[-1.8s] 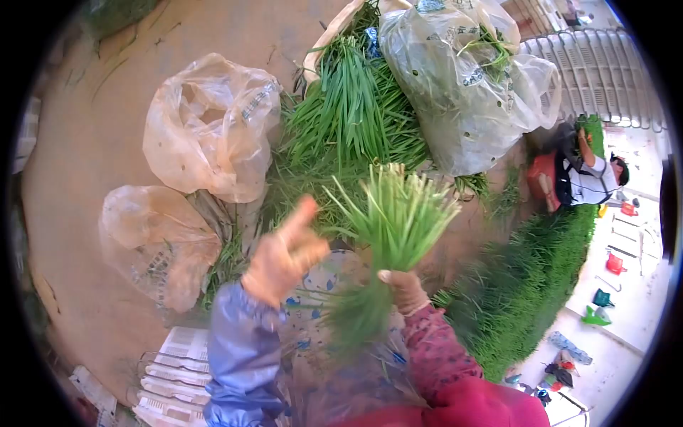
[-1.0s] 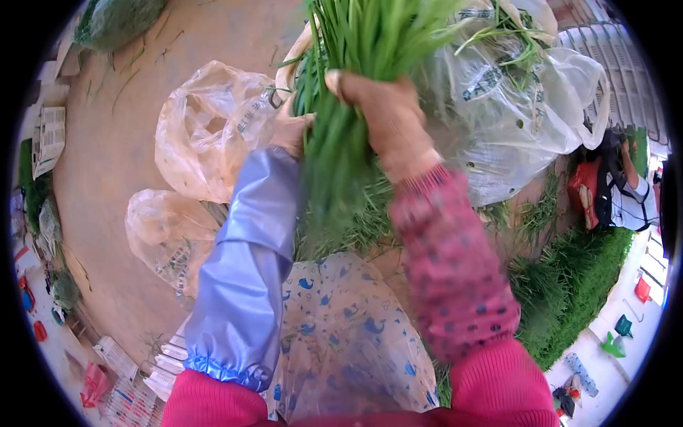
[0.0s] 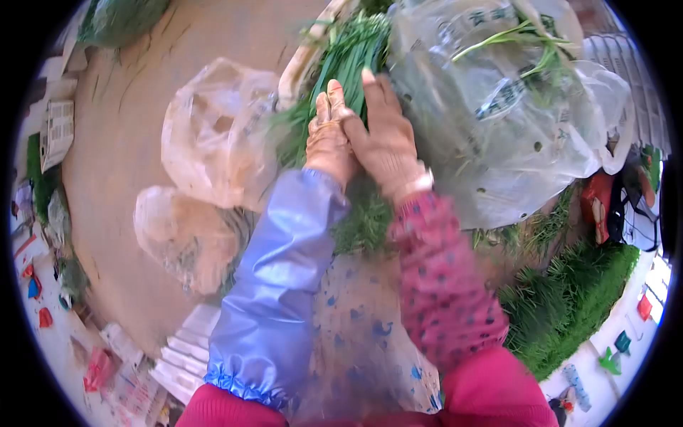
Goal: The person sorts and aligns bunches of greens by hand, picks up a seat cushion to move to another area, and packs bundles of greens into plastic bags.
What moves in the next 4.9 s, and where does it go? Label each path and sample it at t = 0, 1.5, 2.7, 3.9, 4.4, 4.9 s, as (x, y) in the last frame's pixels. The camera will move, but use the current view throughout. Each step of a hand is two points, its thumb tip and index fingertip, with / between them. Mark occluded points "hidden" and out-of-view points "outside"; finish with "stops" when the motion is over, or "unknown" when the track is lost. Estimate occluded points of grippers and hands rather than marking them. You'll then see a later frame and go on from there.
handful of dark green chives: (344, 69) (375, 85) stops
grey-green woven sack: hidden (287, 334) (190, 317) (129, 276) (43, 199) hidden
left hand: (355, 138)/(330, 88) (295, 332)/(293, 336) (167, 337)/(173, 340) (114, 293)/(114, 297) (39, 195)/(45, 196) unknown
right hand: (348, 117)/(370, 80) (333, 310)/(328, 292) (431, 355)/(441, 343) (366, 179)/(385, 190) (91, 89)/(122, 68) unknown

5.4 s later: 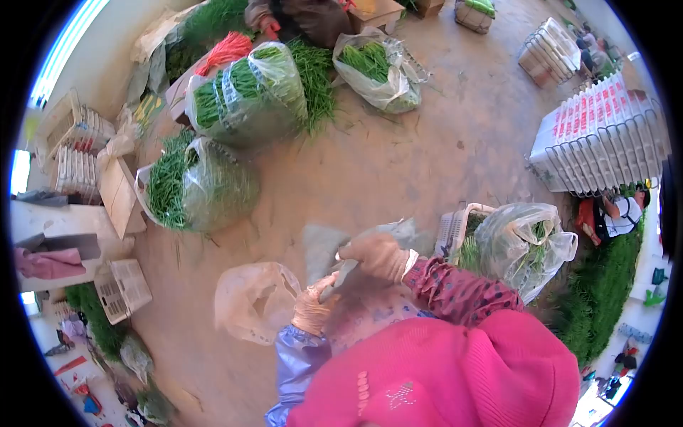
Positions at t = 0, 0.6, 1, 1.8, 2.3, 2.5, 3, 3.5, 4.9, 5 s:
grey-green woven sack: (347, 248) (314, 182) (297, 178) (347, 158) (395, 155) (402, 120) (374, 185) (381, 202) (379, 160) (383, 169)
left hand: (342, 298)/(335, 275) (291, 231)/(300, 223) (290, 219)/(295, 212) (284, 225)/(289, 215) (299, 215)/(298, 211) (279, 179)/(281, 171) (267, 233)/(270, 229) (289, 219)/(296, 214) (318, 203)/(322, 201) (317, 210)/(320, 210)
right hand: (358, 260)/(342, 254) (370, 181)/(356, 170) (397, 138)/(384, 127) (441, 149)/(429, 146) (473, 98)/(459, 80) (500, 75)/(486, 53) (469, 189)/(459, 185) (489, 179)/(479, 173) (455, 152)/(446, 147) (464, 150)/(454, 146)

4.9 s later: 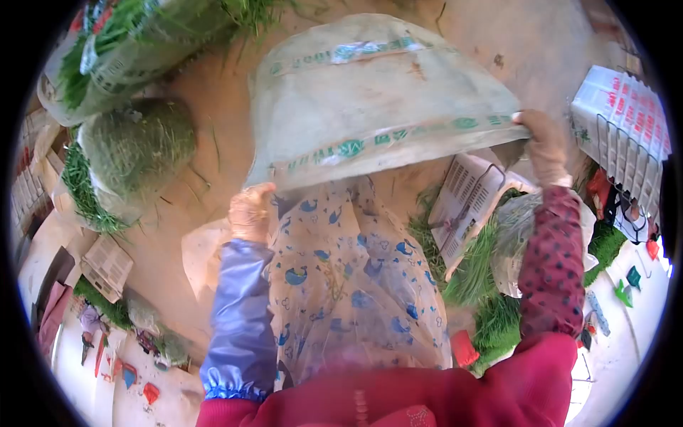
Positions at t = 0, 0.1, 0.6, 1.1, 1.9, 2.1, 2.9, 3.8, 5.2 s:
grey-green woven sack: (379, 105) (388, 129) (366, 104) (363, 91) stops
left hand: (261, 198)/(270, 192) (261, 218)/(267, 215) (249, 97)/(247, 85) (271, 153)/(261, 142) (274, 203)/(266, 188) (258, 233)/(251, 217) (209, 271)/(205, 257) (137, 245)/(133, 231) unknown
right hand: (533, 134)/(521, 119) (550, 144)/(536, 126) (511, 39)/(498, 16) (414, 128)/(420, 109) (413, 180)/(415, 161) (421, 223)/(426, 203) (411, 289)/(419, 268) (312, 272)/(335, 241) unknown

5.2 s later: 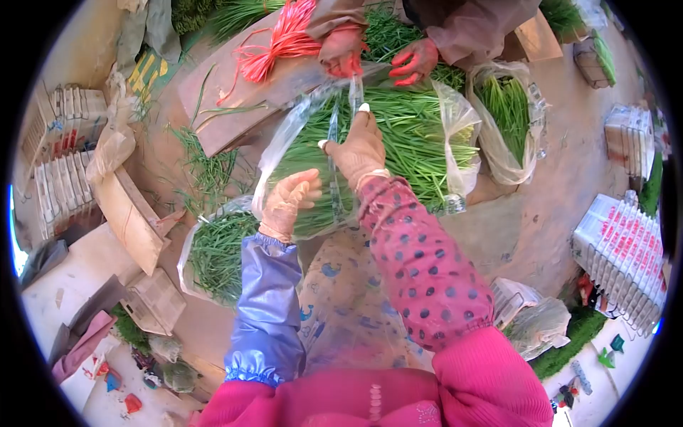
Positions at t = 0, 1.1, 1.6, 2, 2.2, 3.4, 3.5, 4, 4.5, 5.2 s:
large clear plastic bag full of chives: (368, 152) (361, 147) (362, 154) (363, 158) (363, 153) (359, 168) (358, 168) (371, 168) (379, 170) (388, 204)
strip of printed tape: (355, 101) hidden (389, 148) (393, 139) (380, 145) (382, 172) (384, 174) (384, 222) (400, 283) (441, 237)
strip of printed tape: (333, 171) (333, 171) (333, 171) (333, 171) (333, 171) (333, 171) (333, 171) hidden hidden (337, 212)
left hand: (307, 183)/(311, 173) (235, 137)/(237, 129) (234, 145)/(240, 141) (223, 152)/(236, 151) (233, 146)/(242, 145) (353, 119)/(356, 120) (353, 120)/(357, 120) (347, 116)/(350, 118) (307, 93)/(307, 93) (338, 249)/(329, 227)
right hand: (329, 144)/(367, 110) (360, 104)/(404, 94) (399, 97)/(394, 101) (395, 138)/(386, 141) (382, 146)/(381, 157) (393, 106)/(375, 90) (376, 107)/(357, 98) (404, 264)/(399, 257) (449, 356)/(446, 351) (469, 303)/(481, 286)

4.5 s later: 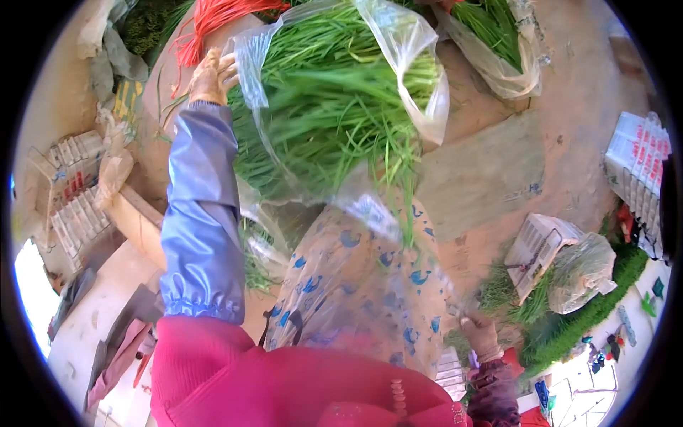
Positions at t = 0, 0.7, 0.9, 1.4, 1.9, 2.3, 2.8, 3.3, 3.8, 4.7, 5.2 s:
large clear plastic bag full of chives: (326, 101) (304, 126) (304, 126) (316, 104) (302, 101) (288, 108) (320, 102) stops
strip of printed tape: (390, 230) (446, 161) stops
strip of printed tape: hidden (264, 180) (264, 171) (241, 149) (242, 124) (250, 121) (189, 145) (165, 139) (189, 156) hidden hidden
left hand: (215, 53)/(222, 53) (282, 198)/(274, 176) (295, 224)/(301, 196) (279, 190)/(281, 180) (277, 192)/(282, 184) (278, 201)/(281, 189) (242, 212)/(248, 167) (216, 162)/(242, 147) (199, 226)/(218, 222) (207, 272)/(194, 260) (261, 156)/(250, 144)
right hand: (464, 319)/(461, 312) (479, 247)/(493, 222) (425, 170)/(441, 136) (484, 63)/(489, 60) (257, 95)/(268, 94) outside (233, 164)/(230, 159) (346, 116)/(323, 86) (322, 87)/(299, 70) (321, 121)/(298, 79) (300, 133)/(295, 95)

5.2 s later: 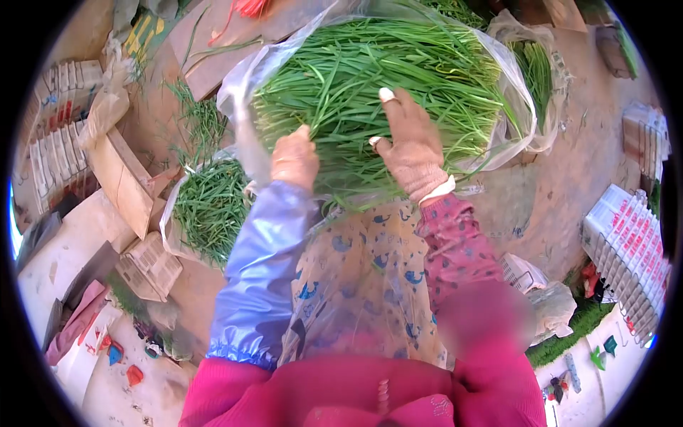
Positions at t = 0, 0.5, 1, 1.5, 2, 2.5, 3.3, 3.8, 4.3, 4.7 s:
large clear plastic bag full of chives: (374, 107) (379, 108) (379, 108) (403, 115) (426, 127) (448, 138) stops
few loose chive stalks: hidden hidden hidden hidden hidden hidden (435, 186) (459, 234) (469, 222) hidden
left hand: (313, 142)/(302, 125) (146, 196)/(135, 186) (460, 94)/(494, 81) (485, 89)/(482, 78) (432, 206)/(443, 169) (421, 178)/(439, 149) (422, 154)/(424, 141) (424, 145)/(425, 133) (415, 143)/(411, 129) (426, 161)/(431, 140)
right hand: (380, 137)/(389, 98) (394, 127)/(405, 93) (507, 143)/(533, 131) (540, 151)/(539, 147) (538, 151)/(538, 145) (460, 186)/(466, 175) (457, 199)/(447, 199) (501, 269)/(500, 262) (470, 230)/(470, 214) (444, 169)/(428, 172)

